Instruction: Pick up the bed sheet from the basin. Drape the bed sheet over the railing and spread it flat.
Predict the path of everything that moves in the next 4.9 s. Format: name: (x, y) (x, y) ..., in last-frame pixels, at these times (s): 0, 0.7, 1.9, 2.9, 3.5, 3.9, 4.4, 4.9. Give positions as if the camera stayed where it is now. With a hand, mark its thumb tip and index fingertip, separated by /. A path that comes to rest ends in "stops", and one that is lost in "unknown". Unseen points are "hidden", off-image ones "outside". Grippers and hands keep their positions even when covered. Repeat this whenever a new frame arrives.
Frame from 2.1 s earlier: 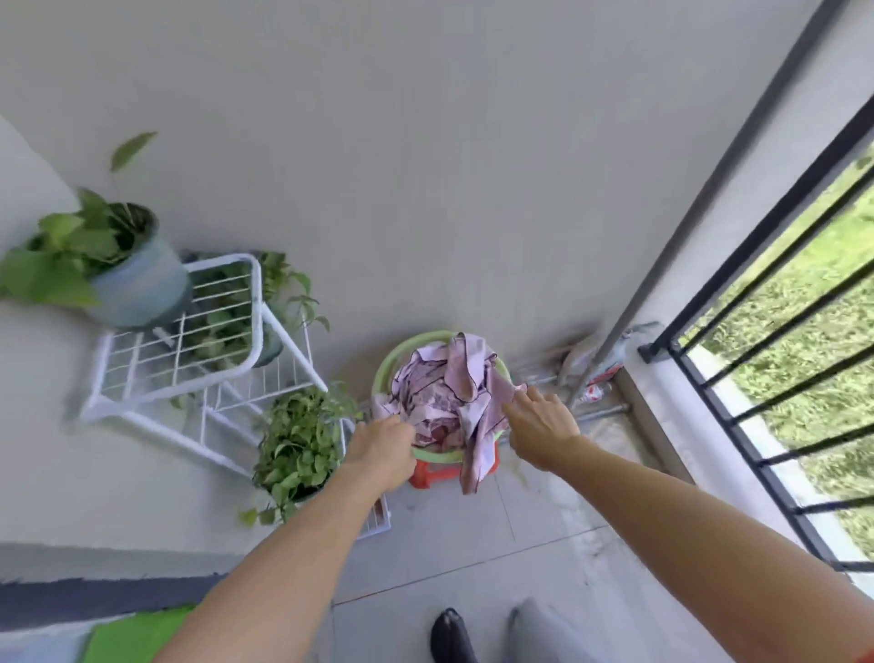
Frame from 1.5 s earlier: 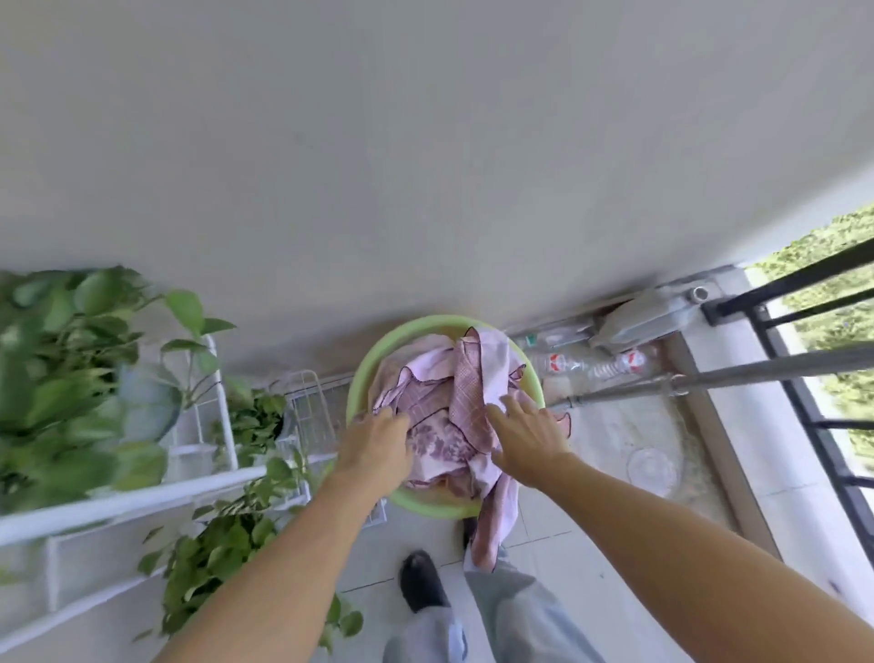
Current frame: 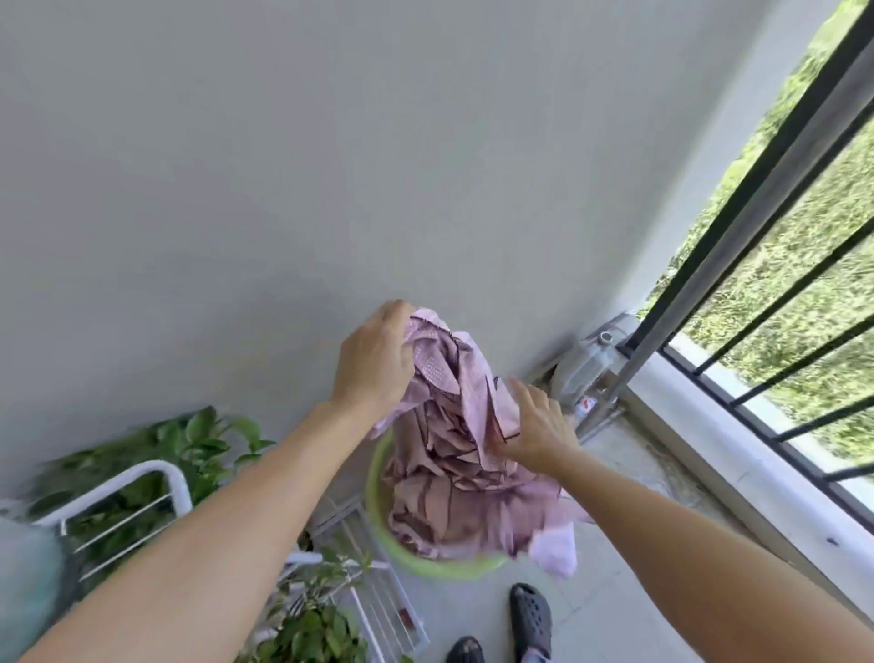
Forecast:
pink floral bed sheet: (457, 444) (451, 373) hidden outside outside outside outside outside
left hand: (395, 337)/(408, 319) (349, 290)/(338, 293) unknown
right hand: (489, 446)/(514, 379) (547, 336)/(533, 345) unknown

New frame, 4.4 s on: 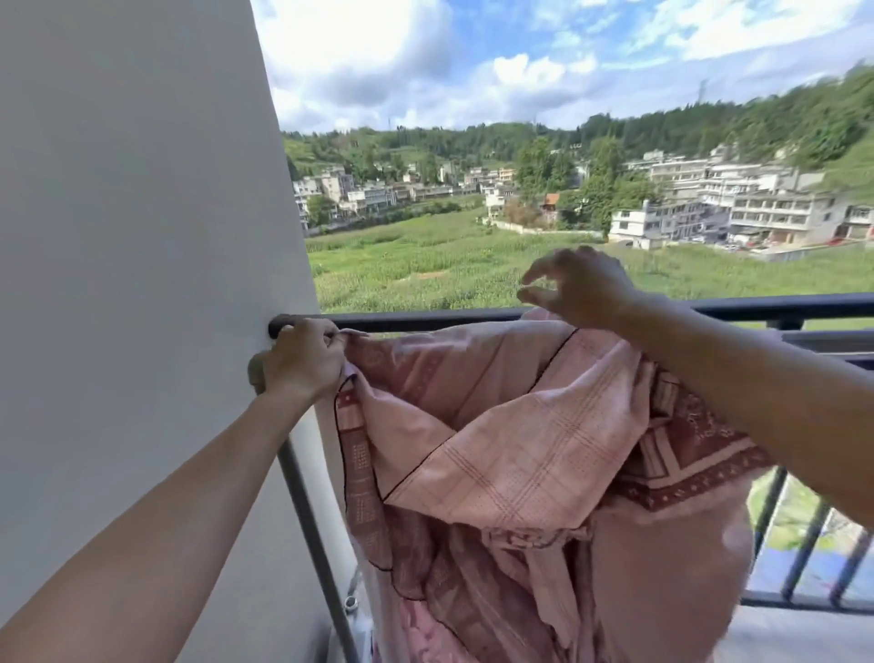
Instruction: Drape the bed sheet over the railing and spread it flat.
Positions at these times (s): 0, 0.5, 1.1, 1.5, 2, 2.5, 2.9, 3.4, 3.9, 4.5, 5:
pink floral bed sheet: (539, 478) (492, 467) (454, 472) (459, 485) (479, 470) (546, 428) (550, 444) (606, 464) (686, 468) (815, 452) (745, 483)
left hand: (337, 330)/(339, 352) (236, 332)/(232, 352) (187, 263)/(200, 278) (300, 339)/(294, 331) (554, 325)/(541, 324) (546, 305)/(525, 320) (538, 302)/(515, 321) (557, 304)/(530, 317) (731, 300)/(736, 304) (761, 290)/(758, 298) (610, 303)/(588, 331)
right hand: (523, 296)/(531, 291) (617, 270)/(634, 280) (449, 283)/(452, 290) (445, 334)/(465, 332) (648, 367)/(693, 349) (754, 165)/(772, 163) (681, 263)/(692, 263) outside outside outside (717, 341)/(708, 336)

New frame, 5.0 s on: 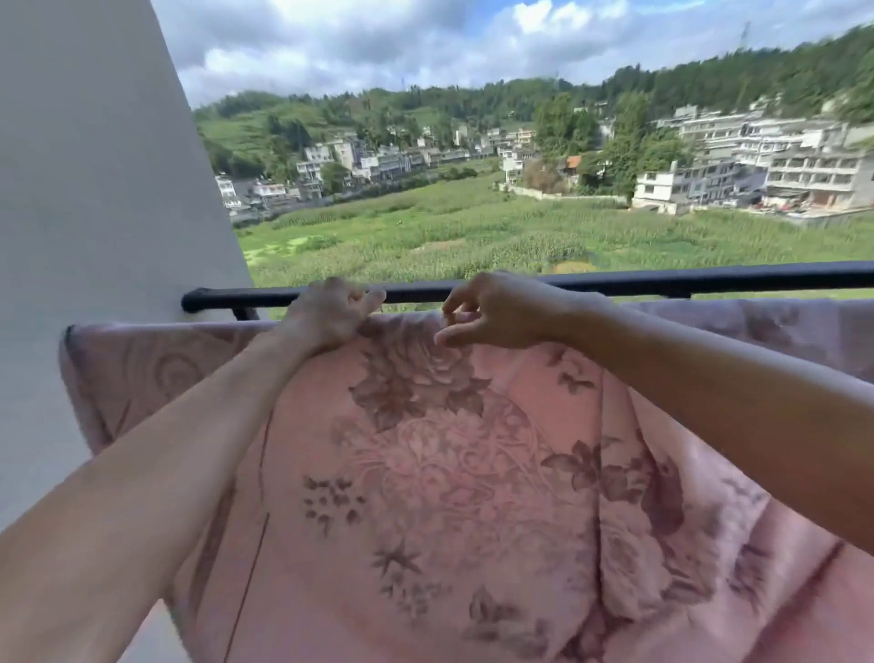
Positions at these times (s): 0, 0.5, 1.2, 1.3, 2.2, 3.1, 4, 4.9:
pink floral bed sheet: (471, 478) (399, 492) (301, 459) (281, 467) (314, 493) (349, 429) (336, 391) (401, 404)
left hand: (381, 295)/(361, 323) (133, 402)/(107, 390) (81, 359)/(53, 381) (60, 347)/(29, 377) (145, 337)/(161, 346) (119, 283)/(118, 288) (170, 273)/(143, 273) (225, 270)/(223, 268)
right hand: (437, 339)/(454, 331) (356, 307)/(365, 311) (185, 321)/(202, 320) (198, 284)/(215, 286) (236, 305)/(267, 284) (369, 259)/(381, 262) (328, 208)/(342, 219) (366, 240)/(376, 235)

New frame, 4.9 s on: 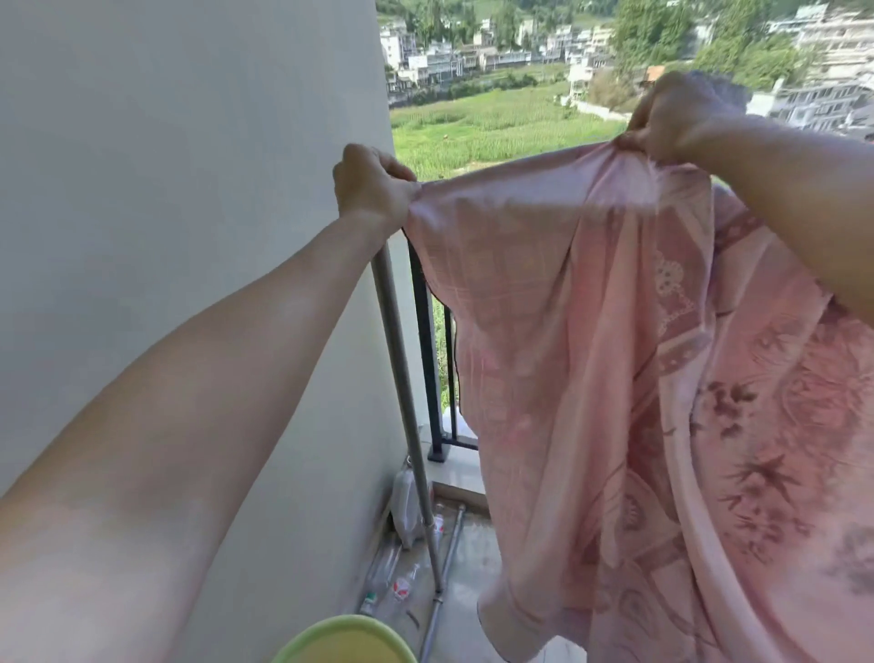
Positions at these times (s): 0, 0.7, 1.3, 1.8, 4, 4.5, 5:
pink floral bed sheet: (662, 403) (617, 428) (754, 460) (816, 445) outside outside outside
left hand: (415, 187)/(416, 184) (351, 222)/(363, 219) (604, 220)/(567, 214) (644, 217)/(610, 209) outside outside outside
right hand: (611, 155)/(624, 148) (551, 188)/(561, 201) outside (857, 222)/(860, 219) outside outside outside

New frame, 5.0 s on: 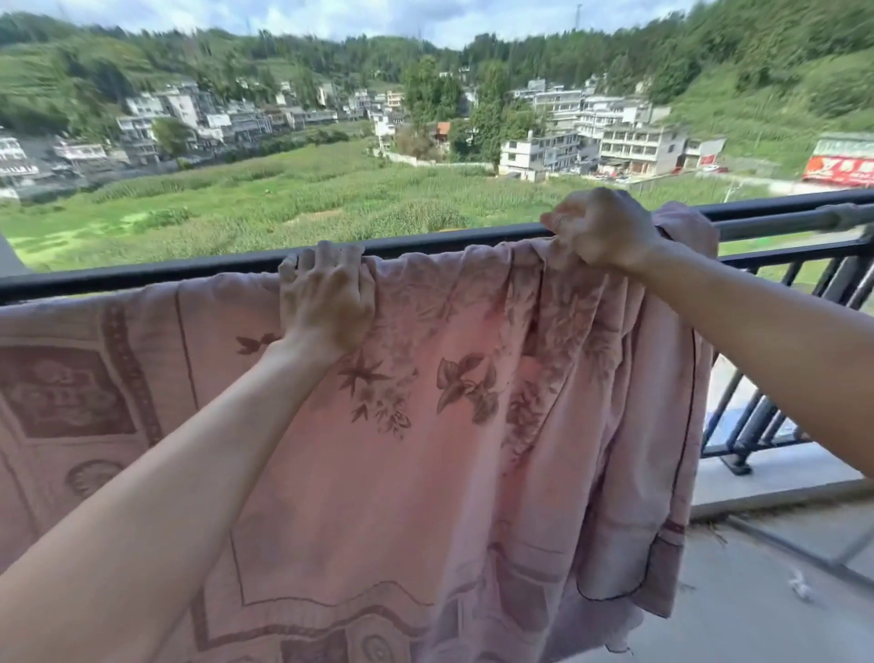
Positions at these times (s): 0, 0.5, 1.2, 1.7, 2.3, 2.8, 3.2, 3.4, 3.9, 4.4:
pink floral bed sheet: (396, 444) (420, 448) (458, 477) (374, 492) (314, 483) (360, 452) (421, 429) (406, 426) (384, 392) (370, 378)
left hand: (364, 262)/(354, 260) (494, 255)/(462, 237) (390, 258)/(363, 259) (341, 258)/(316, 258) (284, 254)/(261, 262) (519, 234)/(490, 207) (460, 226)/(420, 226) (471, 217)/(441, 210) (425, 191)/(400, 177) (425, 201)/(401, 201)
right hand: (543, 217)/(557, 217) (636, 221)/(639, 223) (556, 251)/(551, 237) (696, 186)/(701, 190) (672, 210)/(678, 228) (641, 194)/(667, 203) (817, 215)/(828, 218) (676, 171)/(693, 155) (802, 31)/(779, 79) (637, 190)/(655, 187)

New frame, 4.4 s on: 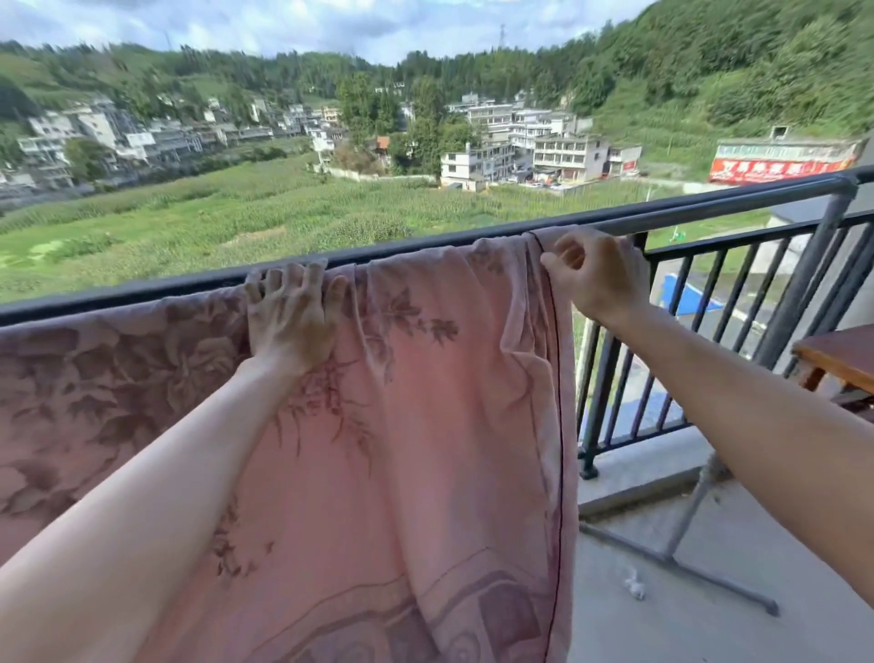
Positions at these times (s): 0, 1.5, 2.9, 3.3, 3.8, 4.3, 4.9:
pink floral bed sheet: (294, 465) (349, 453) (489, 466) (510, 424) (590, 399) (667, 408) (694, 401)
left hand: (338, 278)/(317, 274) (418, 282)/(398, 281) (583, 280)/(556, 268) (632, 265)/(600, 274) (674, 250)/(629, 271) (726, 236)/(713, 255) (762, 235)/(744, 237)
right hand: (538, 258)/(555, 252) (639, 242)/(659, 241) (761, 242)/(762, 242) (774, 230)/(777, 237) (813, 195)/(838, 208) (825, 191)/(825, 197) (820, 211)/(814, 222)

